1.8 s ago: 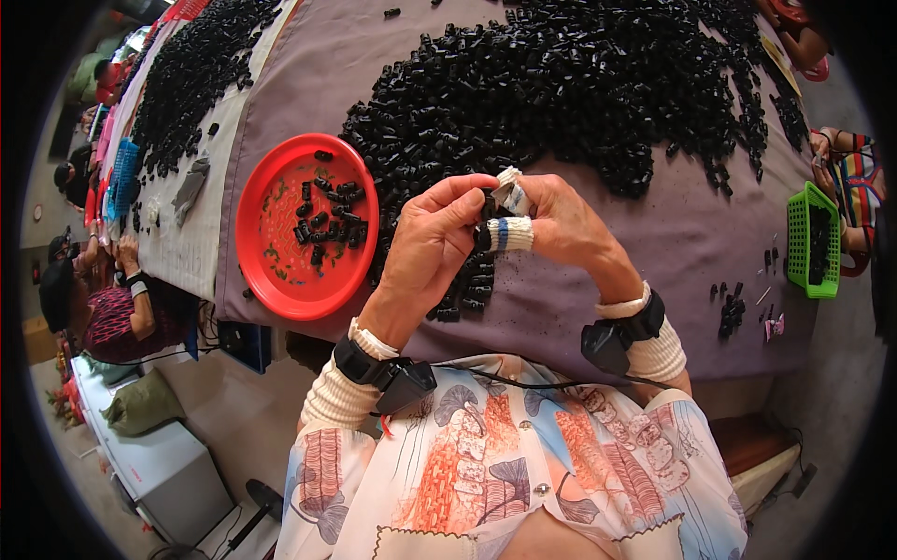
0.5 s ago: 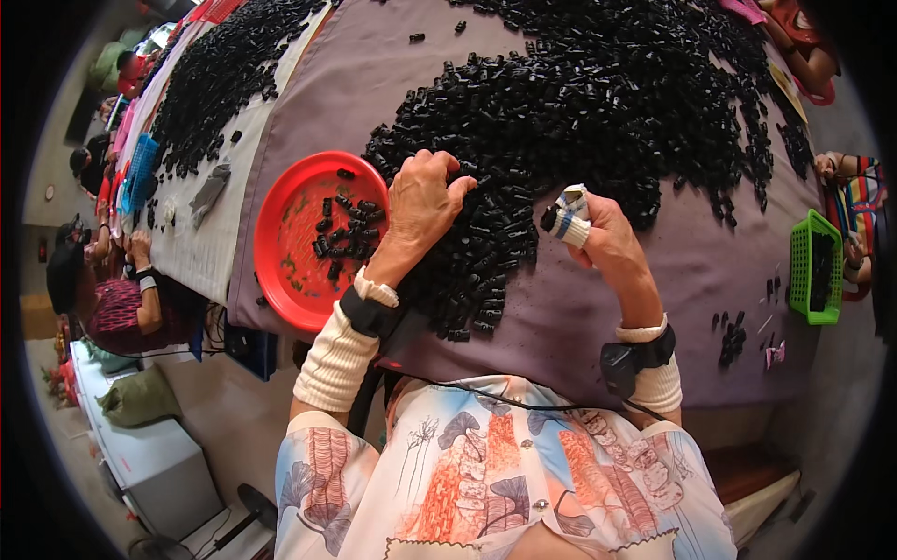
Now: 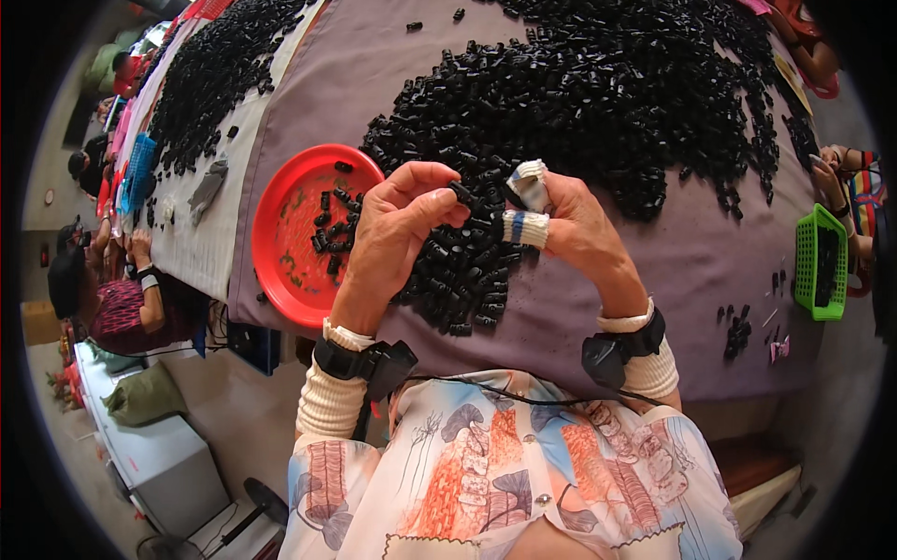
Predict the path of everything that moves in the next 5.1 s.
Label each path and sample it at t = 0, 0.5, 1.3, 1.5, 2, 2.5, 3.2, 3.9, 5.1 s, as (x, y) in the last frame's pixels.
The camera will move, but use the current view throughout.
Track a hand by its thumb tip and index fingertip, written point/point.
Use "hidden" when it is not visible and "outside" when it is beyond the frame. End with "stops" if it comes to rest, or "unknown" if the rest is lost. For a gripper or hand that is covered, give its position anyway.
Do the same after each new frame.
small metal trimming blade: (519, 192) (495, 204) (504, 213) (504, 211) (511, 208) (506, 212) (504, 217) (517, 222) (512, 224)
small black plastic part: (461, 193) (466, 219) (485, 221) (487, 224) (489, 231) (494, 225) (494, 231) (503, 232) (502, 231)
left hand: (447, 191)/(452, 175) (432, 206)/(452, 191) (466, 209)/(481, 194) (467, 212)/(481, 197) (480, 213)/(489, 197) (478, 211)/(492, 194) (478, 213)/(495, 200) (487, 216)/(506, 203) (489, 218)/(504, 205)
right hand: (499, 226)/(505, 206) (482, 242)/(490, 218) (489, 256)/(509, 237) (493, 253)/(508, 238) (495, 246)/(505, 231) (496, 255)/(514, 237) (494, 259)/(520, 245) (499, 263)/(532, 253) (499, 263)/(528, 251)

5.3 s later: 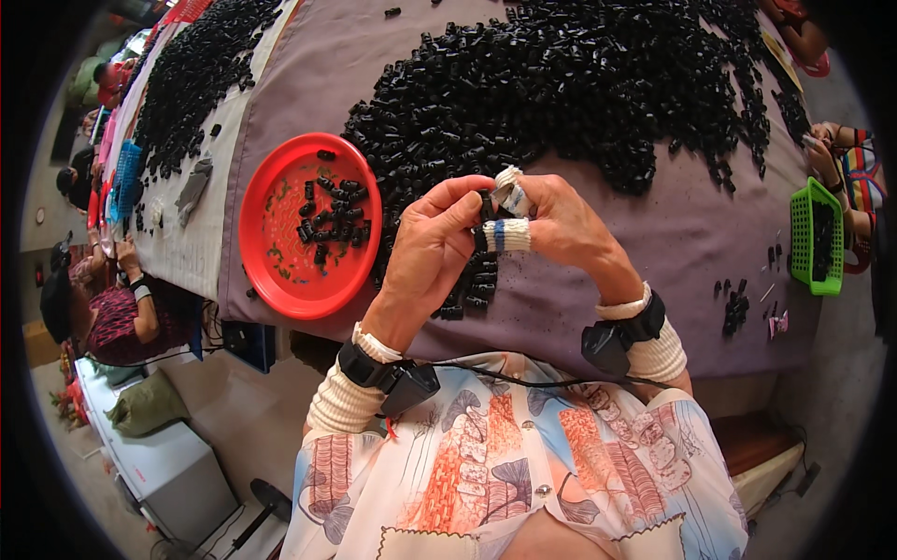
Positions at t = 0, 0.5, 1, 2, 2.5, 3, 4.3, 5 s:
small metal trimming blade: (500, 195) (497, 203) (502, 192) (520, 165) (525, 172) (557, 162) (496, 164) (505, 144)
small black plastic part: (486, 206) (487, 213) (487, 202) (416, 195) (380, 203) hidden hidden hidden
left hand: (469, 195)/(488, 182) (480, 197)/(493, 182) (478, 199)/(490, 181) (398, 195)/(414, 169) (357, 203)/(377, 172) (461, 215)/(459, 201) (455, 192)/(459, 181) (455, 195)/(471, 176)
right hand: (486, 233)/(513, 223) (486, 242)/(514, 229) (490, 232)/(499, 219) (493, 198)/(502, 186) (506, 194)/(507, 187) (540, 180)/(550, 189) (491, 194)/(486, 179) (484, 177)/(489, 164)

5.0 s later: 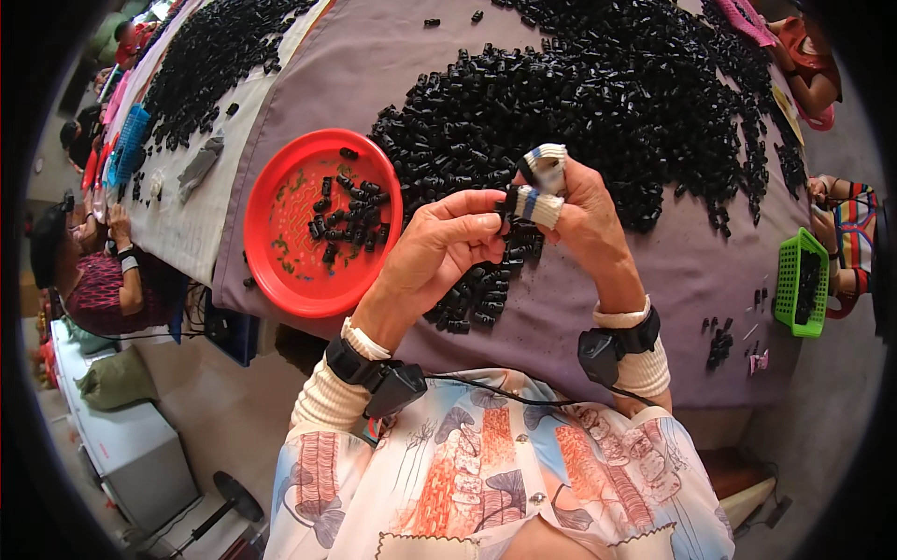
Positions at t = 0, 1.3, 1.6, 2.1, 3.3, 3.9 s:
small metal trimming blade: (540, 172) (514, 203) (516, 208) (520, 215) (525, 232) (527, 233)
small black plastic part: (506, 207) (505, 214) (509, 223) (512, 227) (518, 244) (522, 246)
left hand: (488, 214)/(503, 198) (489, 196)/(506, 188) (496, 202)/(512, 192) (502, 206)/(518, 198) (514, 222)/(526, 216) (515, 224)/(529, 217)
right hand: (517, 201)/(521, 189) (501, 245)/(521, 231) (503, 250)/(523, 236) (505, 252)/(525, 243) (509, 266)/(532, 260) (508, 268)/(535, 262)

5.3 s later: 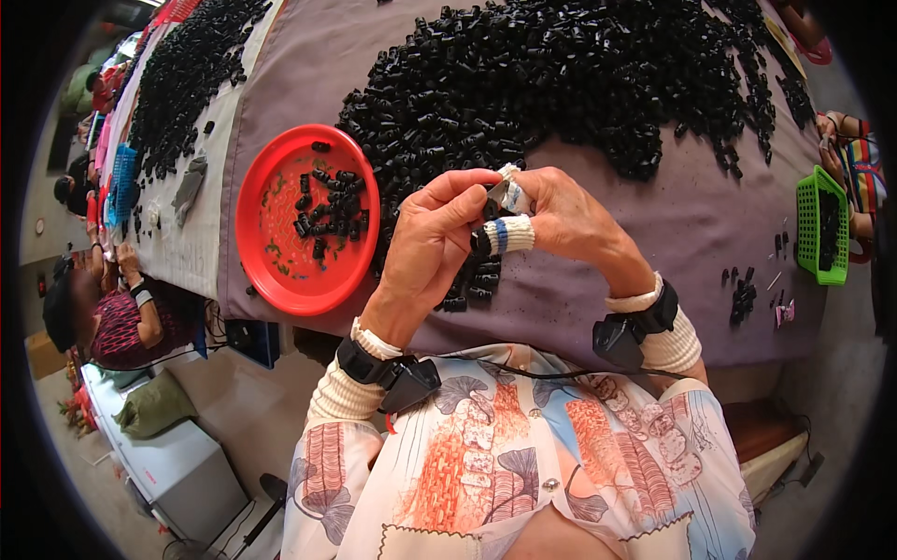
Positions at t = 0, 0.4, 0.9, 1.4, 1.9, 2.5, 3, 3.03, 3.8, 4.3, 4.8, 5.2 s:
small metal trimming blade: (499, 190) (504, 193) (532, 172) (506, 185) (501, 187) (507, 196) (512, 203) (512, 203) (511, 203) (502, 185) (497, 193) (500, 198)
small black plastic part: (491, 207) (486, 196) (500, 194) (492, 201) (492, 205) (498, 210) (505, 219) (506, 219) (495, 204) (488, 203) (490, 210) (492, 214)
left hand: (475, 186)/(492, 175) (467, 185)/(484, 168) (478, 196)/(490, 172) (473, 188)/(489, 172) (477, 189)/(493, 173) (484, 192)/(501, 177) (493, 198)/(509, 186) (493, 198)/(509, 186) (478, 190)/(501, 178) (464, 185)/(493, 171) (470, 187)/(496, 171) (475, 192)/(499, 179)
right hand: (483, 243)/(519, 223) (487, 231)/(520, 225) (508, 208)/(515, 192) (493, 235)/(507, 211) (490, 240)/(512, 216) (494, 243)/(524, 225) (500, 249)/(533, 237) (500, 249)/(533, 237) (499, 249)/(533, 236) (490, 236)/(533, 221) (485, 242)/(525, 221) (489, 247)/(533, 228)

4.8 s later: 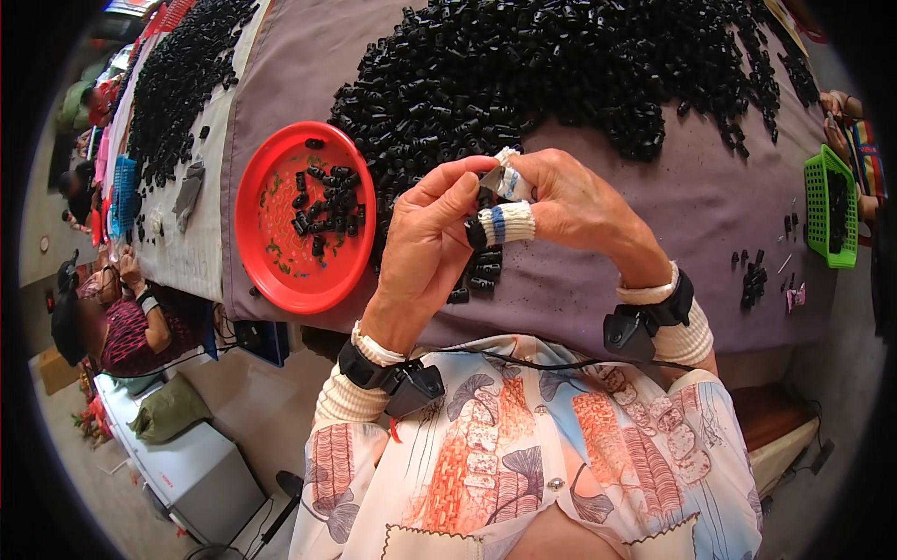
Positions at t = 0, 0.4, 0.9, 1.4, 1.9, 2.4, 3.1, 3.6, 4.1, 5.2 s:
left hand: (463, 175)/(490, 157) (469, 180)/(493, 165) (476, 182)/(497, 171) (476, 180)/(500, 172) (470, 176)/(497, 166) (467, 174)/(491, 163) unknown

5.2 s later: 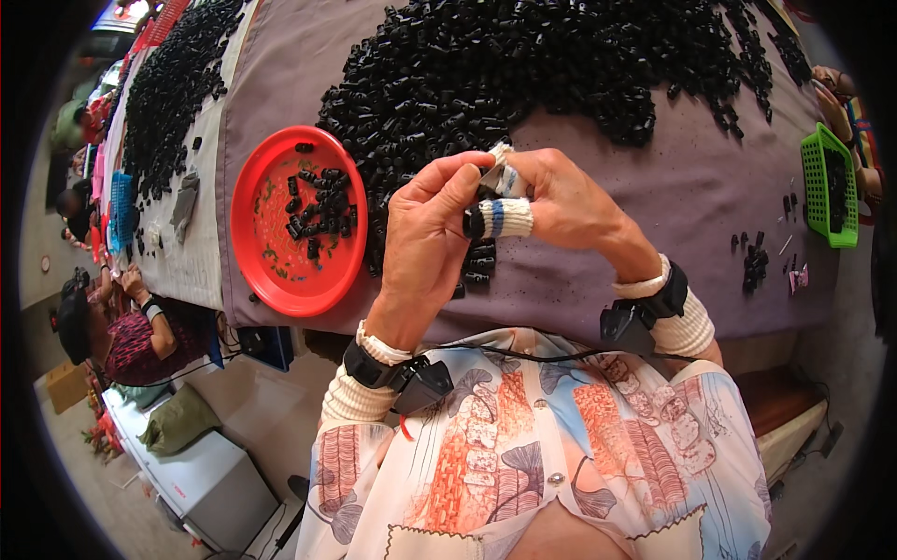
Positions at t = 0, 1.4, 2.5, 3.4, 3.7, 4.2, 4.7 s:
small metal trimming blade: (492, 178) (537, 165) (556, 145) (556, 171) (550, 184) (564, 185) (567, 159)
small black plastic part: (484, 193) (468, 179) (490, 175) (489, 187) (480, 195) (490, 189) (491, 155)
left hand: (463, 168)/(485, 156) (429, 170)/(436, 153) (483, 194)/(490, 157) (467, 187)/(472, 156) (455, 190)/(459, 163) (466, 188)/(468, 157) (465, 148)/(463, 127)
right hand: (480, 225)/(509, 201) (481, 207)/(482, 164) (518, 185)/(505, 154) (510, 223)/(508, 180) (494, 228)/(495, 184) (503, 224)/(506, 177) (494, 198)/(498, 142)

